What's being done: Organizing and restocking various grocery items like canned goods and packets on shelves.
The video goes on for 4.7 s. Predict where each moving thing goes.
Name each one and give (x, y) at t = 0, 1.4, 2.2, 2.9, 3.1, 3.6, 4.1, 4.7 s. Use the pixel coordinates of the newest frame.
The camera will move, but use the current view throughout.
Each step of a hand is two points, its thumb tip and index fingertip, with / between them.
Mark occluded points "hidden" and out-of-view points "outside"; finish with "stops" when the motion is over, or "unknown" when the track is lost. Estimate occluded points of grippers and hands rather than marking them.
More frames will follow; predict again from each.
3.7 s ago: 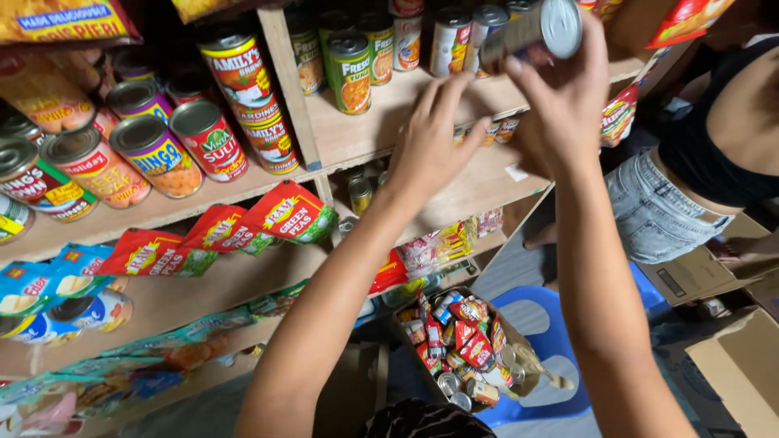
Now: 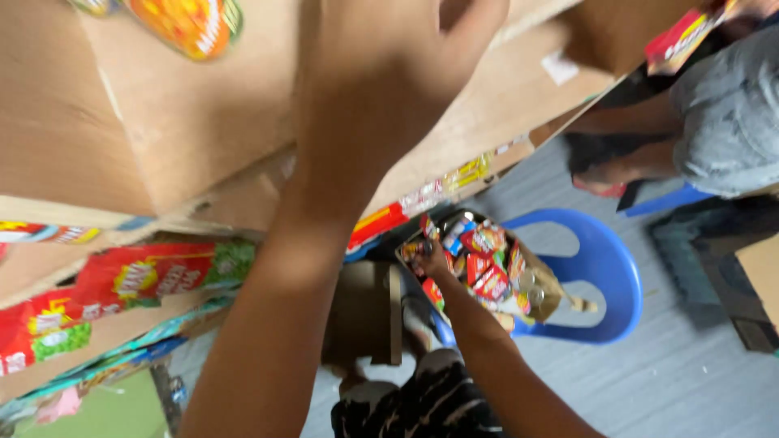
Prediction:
red and orange 555 tuna can: (416, 252) outside outside outside outside outside outside outside
right hand: (413, 253)/(420, 240) outside outside outside outside outside outside outside

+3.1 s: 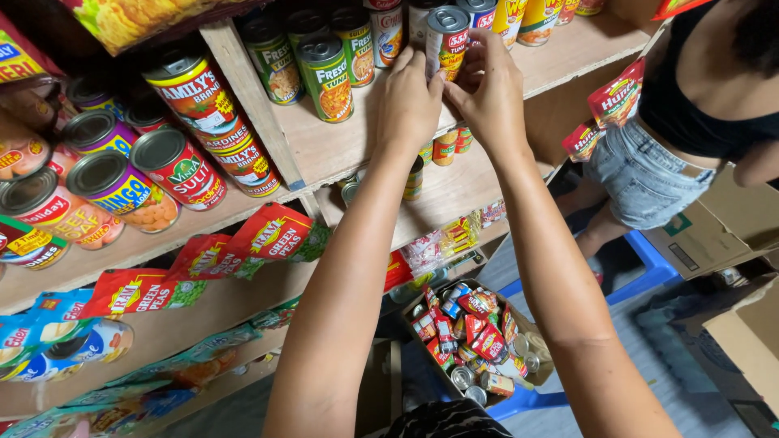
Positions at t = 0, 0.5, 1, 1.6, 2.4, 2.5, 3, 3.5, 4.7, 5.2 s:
blue 555 tuna can: (480, 17) (480, 17) (475, 23) (470, 30) (470, 40) (470, 40) hidden hidden hidden hidden
blue and yellow Angel milk can: hidden hidden hidden hidden hidden hidden hidden (448, 290) (450, 304) (453, 310)
left hand: (441, 71)/(425, 63) (437, 57)/(424, 51) (436, 51)/(425, 43) (447, 82)/(416, 49) (445, 85)/(415, 60) (446, 85)/(415, 61) (460, 125)/(431, 92) unknown
right hand: (442, 78)/(470, 33) (439, 73)/(464, 9) (437, 62)/(465, 6) (468, 44)/(477, 5) (475, 31)/(479, 21) (475, 33)/(478, 20) (474, 167)/(477, 157) (469, 320)/(470, 315) (451, 314)/(462, 291) (447, 313)/(460, 298)

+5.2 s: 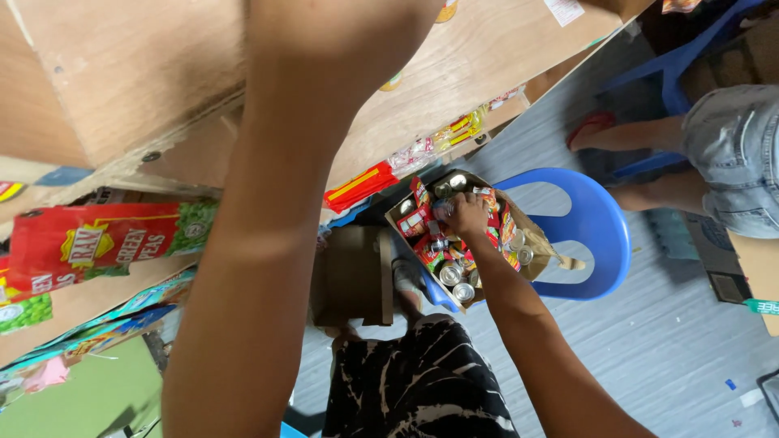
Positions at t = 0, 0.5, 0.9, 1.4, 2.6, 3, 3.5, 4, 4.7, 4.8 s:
blue and yellow Angel milk can: (447, 211) (449, 234) (419, 285) (256, 360) (1, 401) (9, 375) (24, 374) (14, 344) outside outside
right hand: (439, 214)/(456, 198) (447, 257)/(467, 219) (423, 332)/(445, 318) (276, 412)/(272, 331) outside/(65, 424) outside/(121, 419) (146, 431)/(134, 410) (152, 433)/(140, 410) (158, 433)/(146, 409) (157, 426)/(145, 404)

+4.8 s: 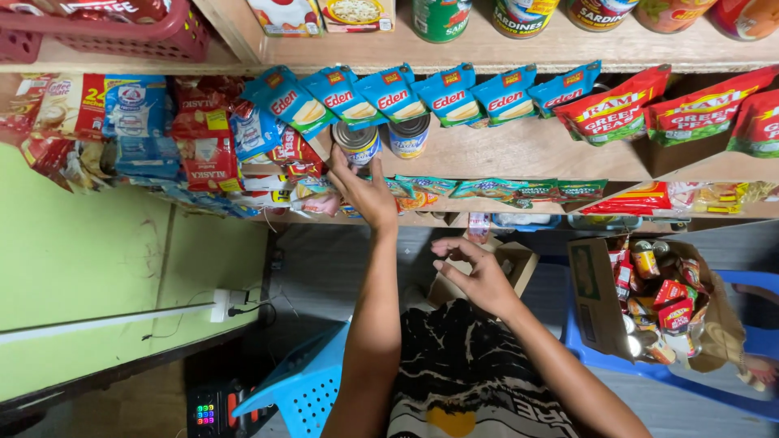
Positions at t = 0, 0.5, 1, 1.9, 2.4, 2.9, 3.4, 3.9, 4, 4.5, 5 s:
small red and orange corned beef can: (673, 360) (673, 360) (673, 360) (673, 360) (673, 360) (673, 360) (673, 360) (652, 347) (651, 348) (677, 352) (752, 307)
left hand: (379, 158)/(337, 144) (374, 164)/(350, 141) (378, 169)/(360, 142) (381, 169)/(364, 140) (414, 190)/(381, 163) (547, 276)/(536, 275) (635, 301)/(634, 298) (674, 312)/(677, 298) (676, 312)/(679, 299) (677, 312)/(676, 299) (753, 330)/(739, 276)
right hand: (437, 265)/(436, 244) (413, 173)/(435, 129) (413, 166)/(432, 124) (408, 173)/(422, 129) (434, 185)/(446, 145) (559, 301)/(563, 288) (635, 335)/(636, 330) (637, 340)/(659, 355) (633, 338)/(662, 354) (656, 350)/(686, 355) (720, 340)/outside

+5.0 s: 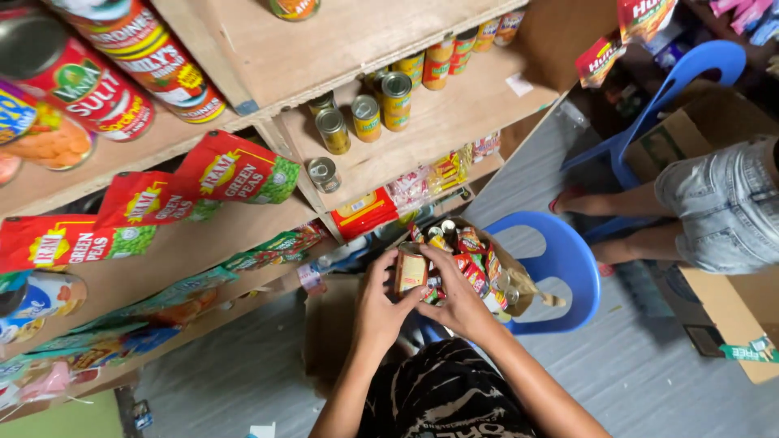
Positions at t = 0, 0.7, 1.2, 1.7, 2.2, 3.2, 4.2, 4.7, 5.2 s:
small red and orange corned beef can: (411, 274) (419, 262) (569, 118) outside outside hidden hidden hidden hidden
red RAM black beans pouch: (472, 249) (472, 249) (472, 249) (472, 249) (472, 249) (472, 249) (460, 262) (466, 256) (384, 275)
left hand: (426, 290)/(399, 250) (419, 287)/(388, 226) (505, 128)/(506, 75) outside/(463, 0) outside/(466, 0) (491, 5)/outside (420, 272)/(416, 263) (394, 282)/(389, 272) (385, 287)/(370, 271)
right hand: (417, 307)/(426, 247) (420, 306)/(435, 236) (526, 154)/(577, 103) outside outside (596, 38)/(626, 18) (469, 270)/(461, 256) (467, 273)/(464, 270) (401, 268)/(399, 257)

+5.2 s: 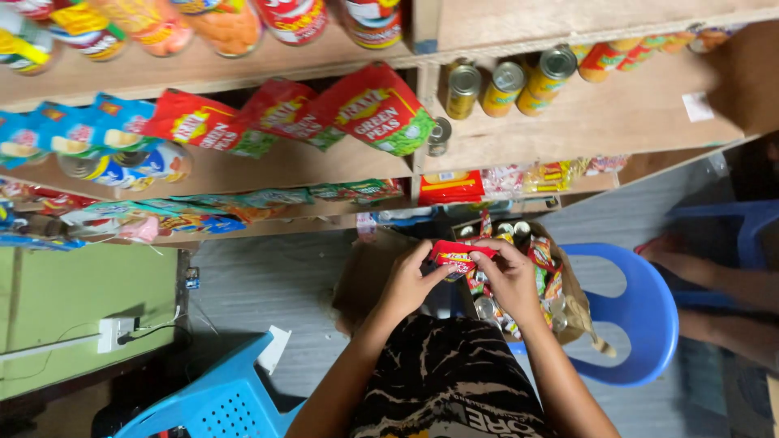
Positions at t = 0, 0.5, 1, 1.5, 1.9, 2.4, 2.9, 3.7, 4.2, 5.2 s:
red RAM black beans pouch: (456, 257) (379, 265) (284, 302) (231, 293) (231, 294) (281, 293) (328, 260) (372, 162) (406, 139) (406, 139)
left hand: (454, 268)/(445, 247) (393, 271)/(373, 246) (300, 304)/(283, 282) (252, 299)/(242, 274) (233, 280)/(239, 272) (293, 282)/(293, 267) (334, 244)/(333, 234) (373, 167)/(357, 150) (397, 226)/(381, 206) (441, 262)/(442, 252)
right hand: (476, 257)/(477, 245) (403, 284)/(400, 260) (316, 315)/(314, 287) (270, 309)/(272, 284) (263, 313)/(267, 281) (318, 280)/(319, 264) (369, 278)/(376, 261) (458, 307)/(458, 301) (492, 307)/(498, 305) (484, 293)/(493, 285)

